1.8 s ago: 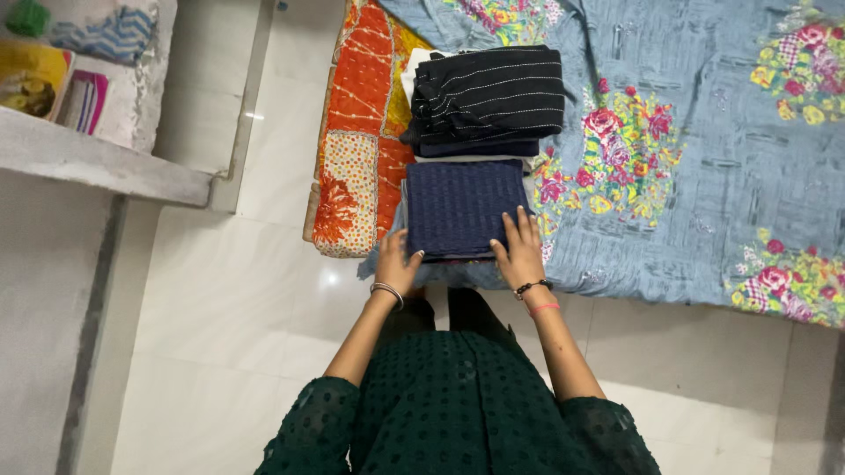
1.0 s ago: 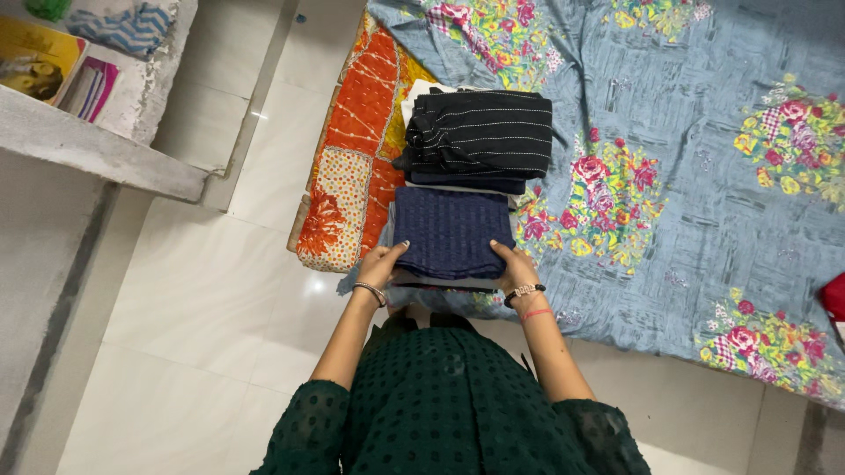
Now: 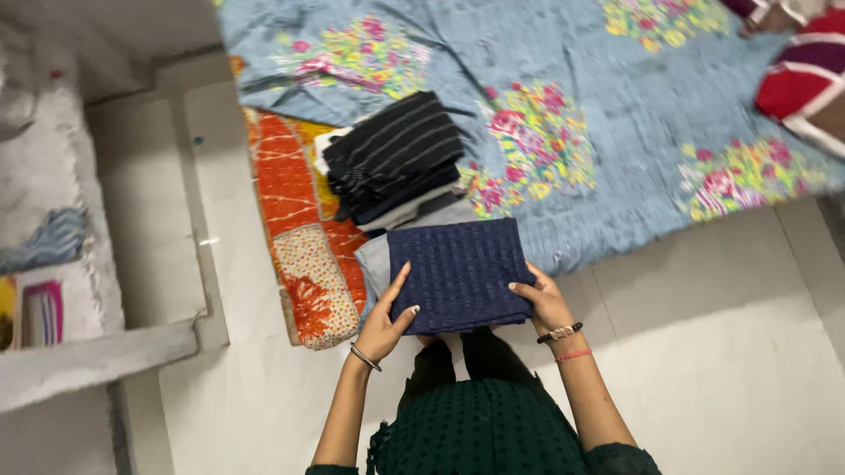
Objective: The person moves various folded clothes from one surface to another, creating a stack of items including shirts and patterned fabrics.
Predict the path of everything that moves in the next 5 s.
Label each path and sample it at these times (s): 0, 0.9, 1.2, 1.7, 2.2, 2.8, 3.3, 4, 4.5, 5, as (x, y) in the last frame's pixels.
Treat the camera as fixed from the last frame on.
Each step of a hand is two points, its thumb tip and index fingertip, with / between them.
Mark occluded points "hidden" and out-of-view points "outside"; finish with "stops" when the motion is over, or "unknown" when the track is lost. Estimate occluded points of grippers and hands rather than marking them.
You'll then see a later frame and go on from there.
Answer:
folded navy textured cloth: (459, 274) (695, 444) outside outside outside hidden hidden hidden hidden hidden
left hand: (417, 311)/(407, 264) (614, 416)/(653, 379) outside outside outside outside unknown
right hand: (511, 288)/(508, 259) outside outside outside outside outside unknown

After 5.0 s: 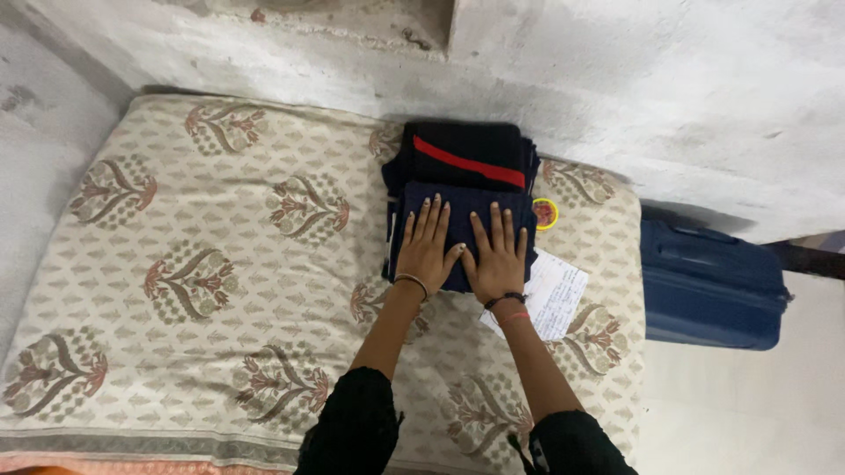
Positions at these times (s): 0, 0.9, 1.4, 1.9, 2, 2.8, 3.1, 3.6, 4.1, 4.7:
left hand: (462, 244)/(444, 203) (474, 411)/(434, 372) outside outside outside outside outside outside outside outside
right hand: (463, 249)/(474, 213) (472, 413)/(463, 364) outside outside outside outside outside outside outside outside

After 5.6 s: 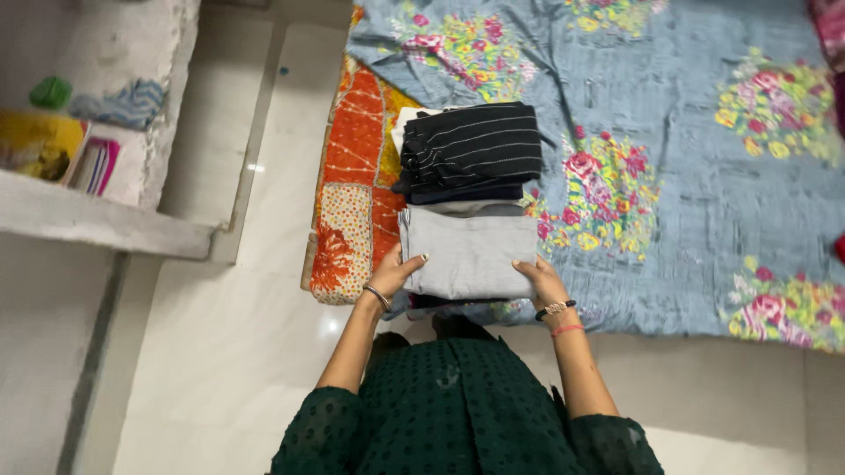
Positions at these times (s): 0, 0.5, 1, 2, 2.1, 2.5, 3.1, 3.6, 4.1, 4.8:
folded light grey cloth: (470, 255) (527, 299) (633, 425) outside outside outside outside hidden hidden hidden
left hand: (426, 258)/(423, 241) (477, 301)/(478, 275) (591, 397)/(605, 370) outside outside outside outside unknown
right hand: (517, 264)/(513, 251) (589, 329)/(586, 308) outside/(688, 469) outside outside outside outside unknown

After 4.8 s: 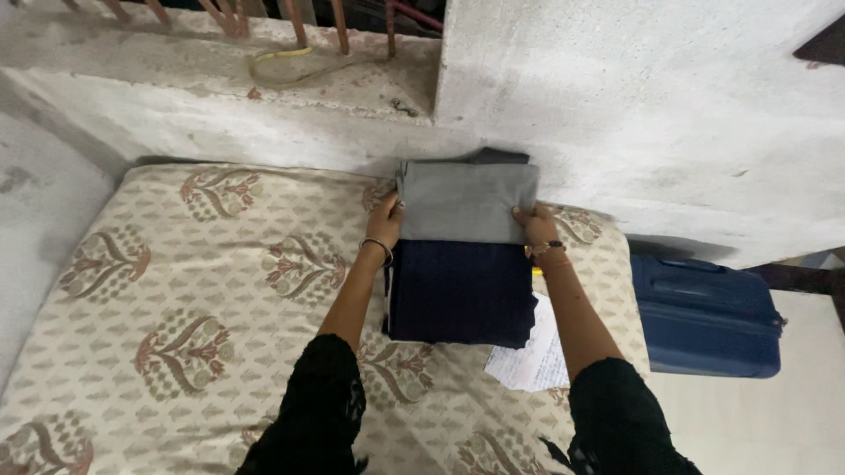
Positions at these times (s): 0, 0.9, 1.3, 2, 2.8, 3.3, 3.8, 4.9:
folded light grey cloth: (466, 202) (495, 208) (495, 208) hidden hidden hidden hidden hidden
left hand: (402, 204)/(402, 192) (439, 363)/(422, 316) outside outside outside outside outside outside
right hand: (515, 210)/(518, 205) (438, 363)/(430, 315) outside/(434, 472) outside outside outside outside outside

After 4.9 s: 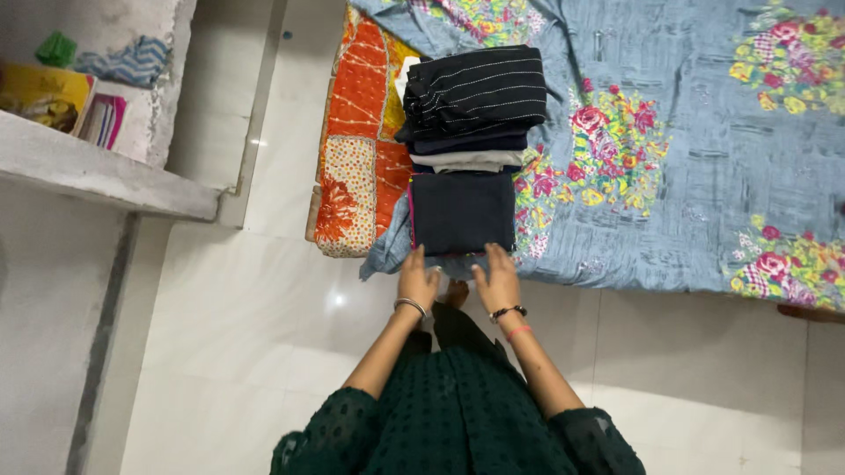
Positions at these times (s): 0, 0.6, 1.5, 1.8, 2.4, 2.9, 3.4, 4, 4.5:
folded plain black cloth: (463, 211) (457, 226) (472, 226) (493, 256) (611, 404) outside outside outside outside
left hand: (438, 269)/(419, 242) (418, 250)/(408, 255) (429, 244)/(427, 214) (438, 283)/(433, 239) (529, 391)/(557, 341) outside outside outside outside
right hand: (475, 266)/(488, 242) (500, 248)/(511, 255) (516, 243)/(512, 224) (543, 277)/(544, 248) (648, 453)/(667, 421) outside outside outside outside

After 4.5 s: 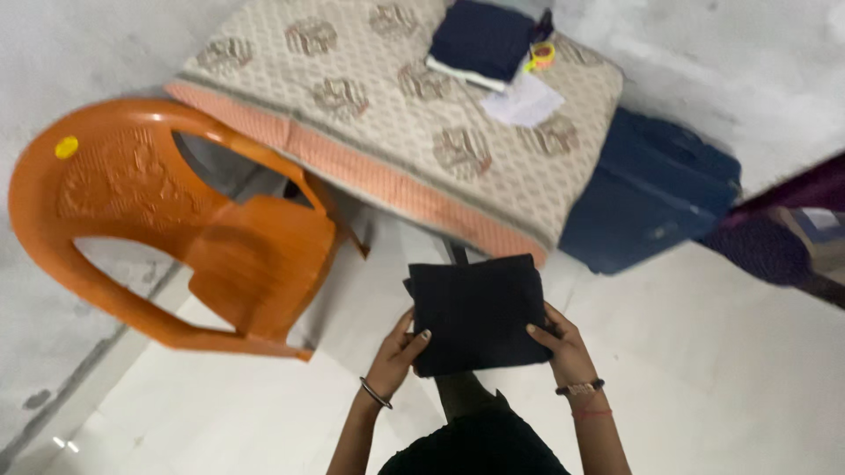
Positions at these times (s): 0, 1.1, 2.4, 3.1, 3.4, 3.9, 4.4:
folded plain black cloth: (478, 315) (486, 51) outside outside hidden hidden hidden
left hand: (426, 335)/(421, 303) (448, 56)/(448, 54) (425, 120)/(420, 92) (358, 266)/(326, 244) (318, 376)/(269, 370) outside outside
right hand: (528, 328)/(526, 298) (517, 67)/(524, 56) (427, 118)/(430, 90) (358, 267)/(333, 241) (314, 378)/(278, 353) outside outside

